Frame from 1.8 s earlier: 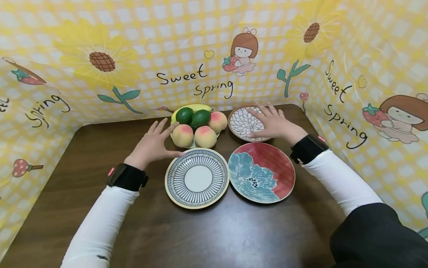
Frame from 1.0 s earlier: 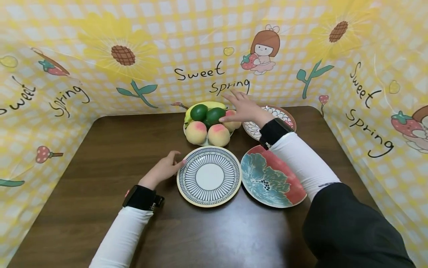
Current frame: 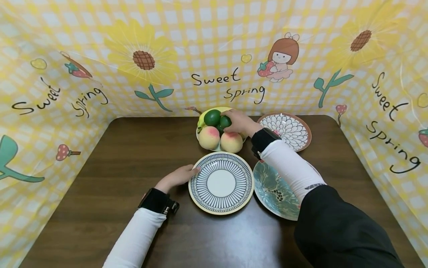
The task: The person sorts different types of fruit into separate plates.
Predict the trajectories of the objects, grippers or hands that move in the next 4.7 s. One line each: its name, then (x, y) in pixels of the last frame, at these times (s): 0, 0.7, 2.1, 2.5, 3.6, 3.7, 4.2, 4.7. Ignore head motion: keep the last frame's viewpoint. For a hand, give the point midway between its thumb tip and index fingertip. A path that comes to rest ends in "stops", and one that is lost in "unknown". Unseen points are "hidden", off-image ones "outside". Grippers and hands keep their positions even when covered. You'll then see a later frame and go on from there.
green avocado: (225, 121) (227, 120) (220, 180) (220, 183) (218, 175) stops
right hand: (216, 122) (217, 121) (209, 181) (210, 184) (203, 144) (201, 131) (196, 107) (198, 116)

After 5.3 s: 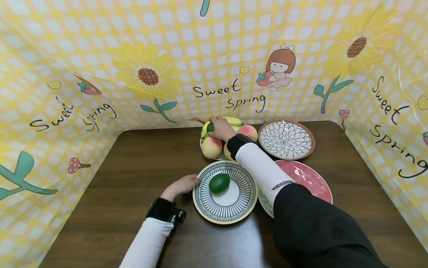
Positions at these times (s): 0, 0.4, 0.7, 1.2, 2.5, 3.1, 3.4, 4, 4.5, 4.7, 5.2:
green avocado: (211, 127) (214, 121) (215, 120) (233, 159) (241, 194) (242, 182) stops
right hand: (202, 126) (204, 122) (204, 121) (220, 161) (228, 196) (216, 138) (214, 128) (216, 139) stops

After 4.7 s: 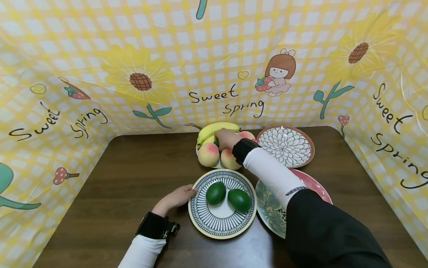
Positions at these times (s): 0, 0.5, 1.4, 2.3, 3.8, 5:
green avocado: (218, 142) (219, 139) (215, 150) (227, 216) stops
right hand: (213, 145) (213, 143) (204, 151) (217, 215) (308, 187) (312, 188)

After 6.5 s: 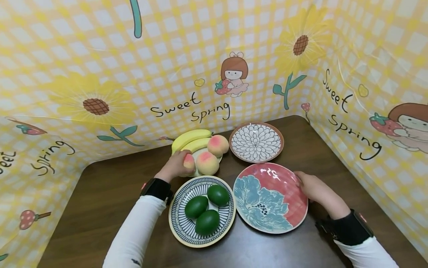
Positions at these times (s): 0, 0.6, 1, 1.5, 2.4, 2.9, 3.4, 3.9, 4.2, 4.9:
peach: (187, 164) (187, 163) (187, 157) (217, 158) (250, 184) (253, 189) (255, 193) (253, 193) (248, 188) (248, 188)
left hand: (187, 161) (186, 160) (187, 153) (217, 155) (250, 183) (252, 189) (252, 191) (254, 182) (224, 150) (202, 155)

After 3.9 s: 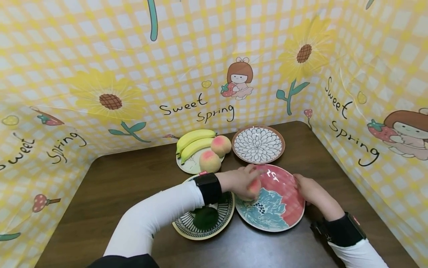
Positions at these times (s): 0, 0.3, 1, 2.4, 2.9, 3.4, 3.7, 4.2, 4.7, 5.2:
peach: (210, 162) (210, 162) (212, 162) (211, 161) (243, 159) (278, 189) (276, 196) stops
left hand: (254, 181) (226, 149) (205, 154) (208, 157) (240, 157) (273, 185) (271, 193) stops

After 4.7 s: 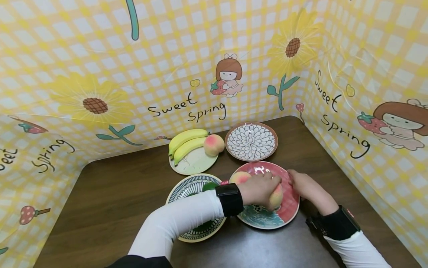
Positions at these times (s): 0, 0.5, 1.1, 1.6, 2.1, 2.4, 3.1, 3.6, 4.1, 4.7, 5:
peach: (274, 195) (272, 193) (270, 189) (266, 185) stops
peach: (214, 145) (214, 145) (214, 145) (214, 145) (214, 145) (216, 145) (217, 145) (219, 136) (250, 138) (269, 158) (269, 159)
left hand: (268, 194) (267, 192) (271, 185) (233, 137) (214, 143) (212, 147) (214, 144) (215, 134) (246, 138) (264, 157) (264, 157)

